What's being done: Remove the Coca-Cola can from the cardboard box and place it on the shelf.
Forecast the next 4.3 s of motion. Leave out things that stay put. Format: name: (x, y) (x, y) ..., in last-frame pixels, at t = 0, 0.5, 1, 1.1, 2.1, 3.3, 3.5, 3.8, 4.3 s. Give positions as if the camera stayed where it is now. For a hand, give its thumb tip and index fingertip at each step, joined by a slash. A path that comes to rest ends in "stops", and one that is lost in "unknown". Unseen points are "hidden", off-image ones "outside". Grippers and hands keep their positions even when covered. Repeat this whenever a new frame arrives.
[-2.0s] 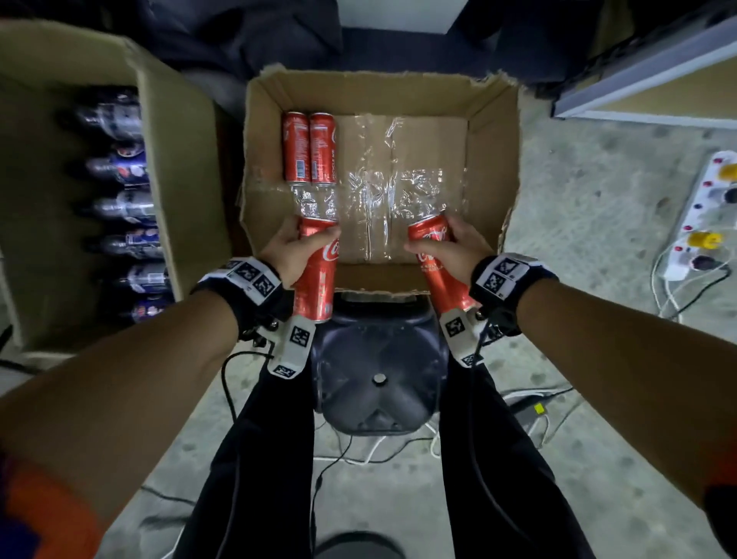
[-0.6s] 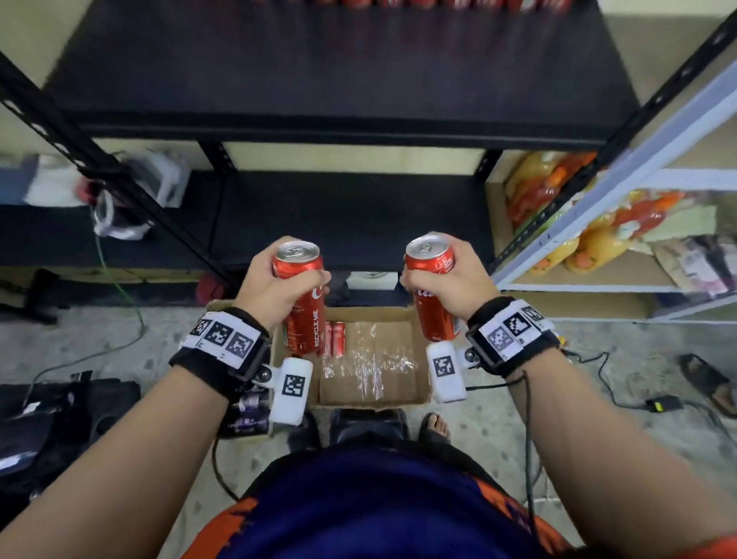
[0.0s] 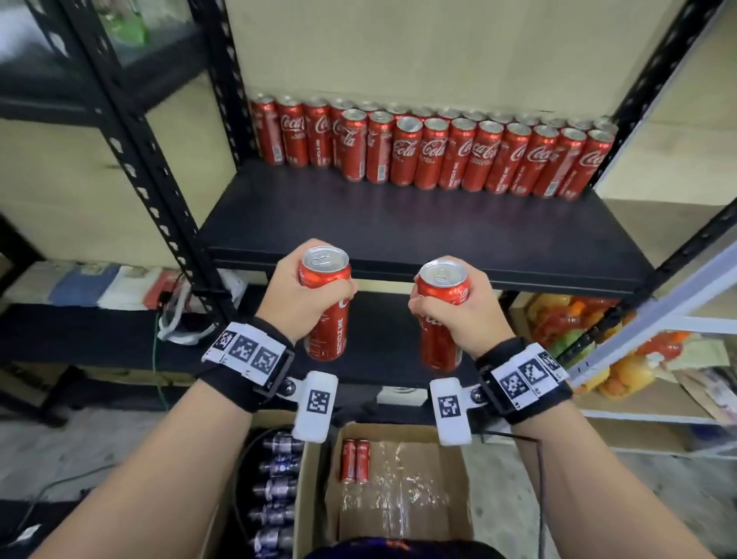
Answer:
red Coca-Cola can: (326, 303) (306, 248) (378, 199) (384, 202) (391, 203) (309, 152) (306, 141) stops
red Coca-Cola can: (441, 315) (411, 246) (424, 196) (423, 200) (426, 200) (334, 153) (329, 145) stops
left hand: (355, 285)/(341, 267) (332, 228)/(316, 213) (398, 185)/(379, 174) (403, 191)/(384, 178) (392, 202)/(389, 172) (307, 154)/(303, 129) (305, 147)/(304, 124) (301, 138)/(310, 113) (305, 150)/(309, 97)
right hand: (410, 301)/(422, 284) (385, 233)/(392, 219) (406, 190)/(412, 175) (405, 194)/(411, 177) (436, 199)/(409, 174) (333, 152)/(332, 129) (328, 145)/(329, 123) (328, 137)/(332, 113) (328, 128)/(326, 96)

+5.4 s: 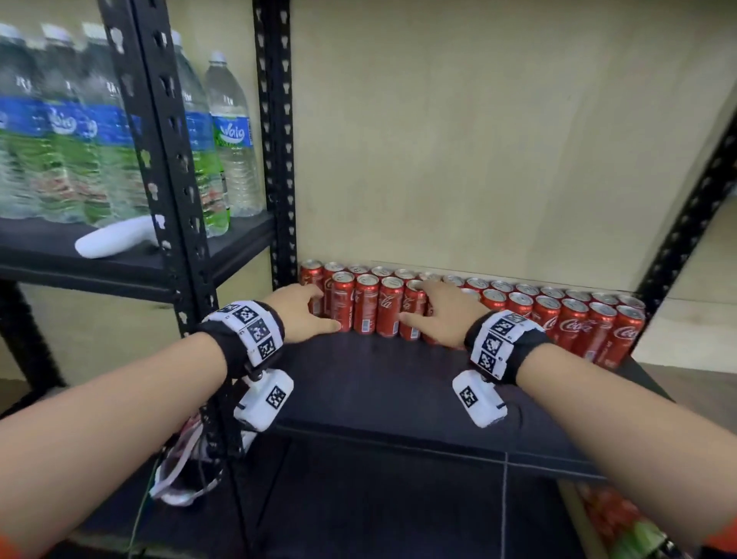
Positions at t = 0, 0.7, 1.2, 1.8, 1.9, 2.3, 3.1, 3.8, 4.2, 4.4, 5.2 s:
left hand: (340, 322)/(321, 291) (410, 491)/(385, 430) outside outside outside outside outside outside outside outside outside
right hand: (402, 314)/(417, 293) (535, 504)/(535, 447) outside outside outside outside outside outside outside outside outside

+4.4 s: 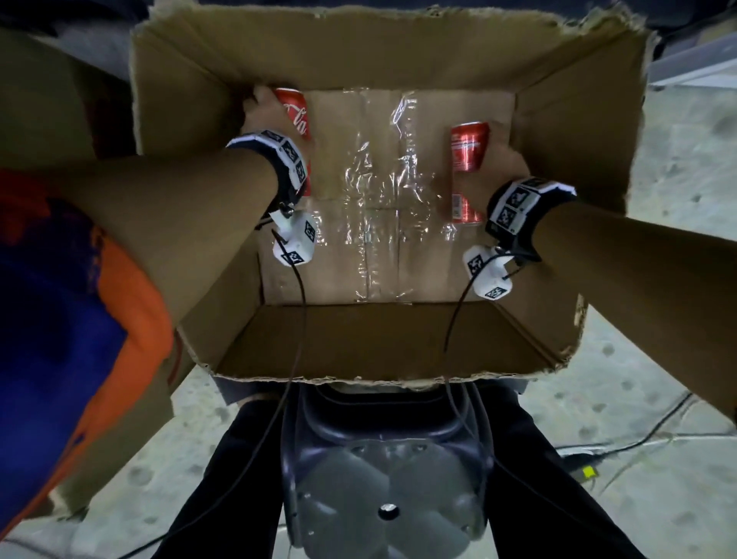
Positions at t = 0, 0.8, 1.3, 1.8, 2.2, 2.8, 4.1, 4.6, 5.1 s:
red Coca-Cola can: (294, 138) (294, 248) (268, 402) hidden hidden hidden hidden hidden hidden
red Coca-Cola can: (468, 173) (463, 222) (546, 380) hidden hidden hidden hidden hidden hidden
left hand: (313, 137)/(264, 94) (325, 244)/(292, 199) (367, 371)/(318, 314) unknown
right hand: (457, 167)/(494, 125) (428, 202)/(466, 177) (454, 355)/(461, 281) unknown

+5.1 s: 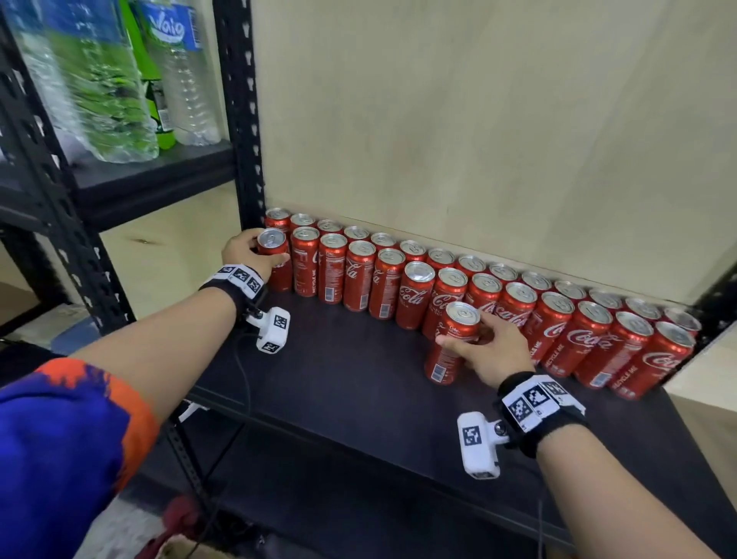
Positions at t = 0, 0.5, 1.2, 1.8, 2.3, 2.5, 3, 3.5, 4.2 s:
red Coca-Cola can: (453, 342) (448, 338) (453, 343) (533, 402) (634, 435) (654, 416) (653, 387) (654, 390) (642, 410)
left hand: (291, 256)/(273, 236) (301, 267)/(271, 230) (320, 285)/(292, 258) (421, 393)/(409, 336) (425, 432)/(414, 369) (424, 433)/(415, 369) (424, 432)/(413, 370) (424, 438)/(414, 371) (321, 468)/(316, 419)
right hand: (437, 339)/(454, 316) (434, 334)/(455, 311) (435, 333)/(453, 312) (511, 380)/(537, 361) (612, 414)/(655, 401) (632, 396)/(687, 395) (632, 368)/(685, 369) (630, 374)/(701, 380) (491, 545)/(512, 488)

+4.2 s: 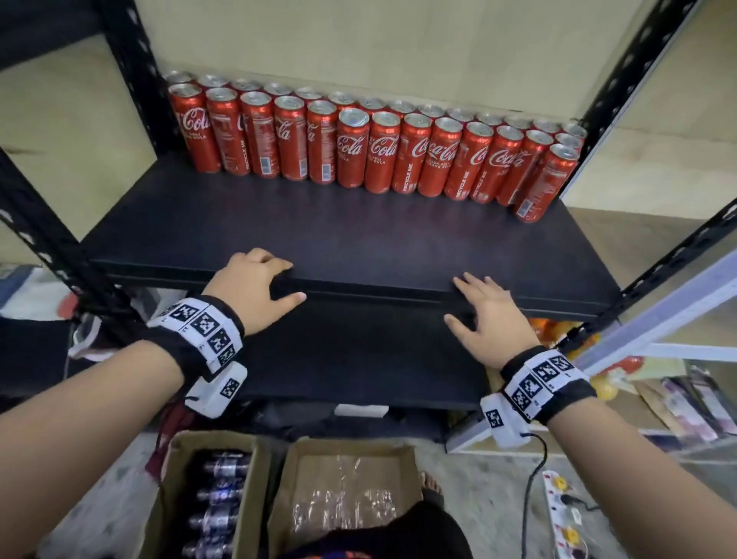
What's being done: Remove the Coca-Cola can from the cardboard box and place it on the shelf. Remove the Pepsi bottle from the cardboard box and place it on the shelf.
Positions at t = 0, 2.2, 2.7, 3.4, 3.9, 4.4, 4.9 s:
shallow cardboard box with taped bottom: (346, 493) (349, 498) (389, 509) (451, 527) outside outside outside
left hand: (304, 296)/(288, 266) (293, 516)/(264, 503) unknown
right hand: (447, 315)/(458, 278) (408, 513)/(428, 505) unknown

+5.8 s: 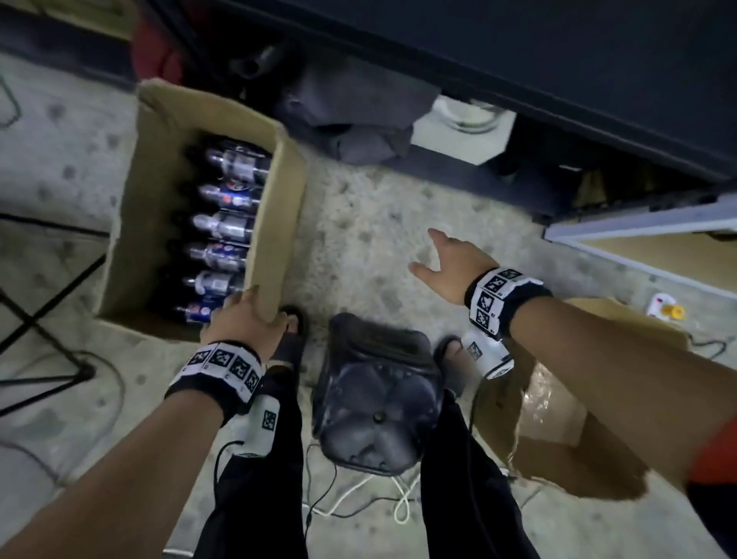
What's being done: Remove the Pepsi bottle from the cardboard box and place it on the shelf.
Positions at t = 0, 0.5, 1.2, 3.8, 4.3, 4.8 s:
cardboard box of Pepsi bottles: (205, 213) (205, 213) (226, 227) (400, 231) (442, 227) (448, 229)
left hand: (282, 315)/(256, 290) (165, 337)/(115, 344) (183, 318)/(178, 332) unknown
right hand: (411, 260)/(431, 225) (260, 182)/(263, 123) (202, 115)/(216, 100) (516, 267)/(526, 272) (557, 264)/(566, 267) (556, 264)/(570, 261)

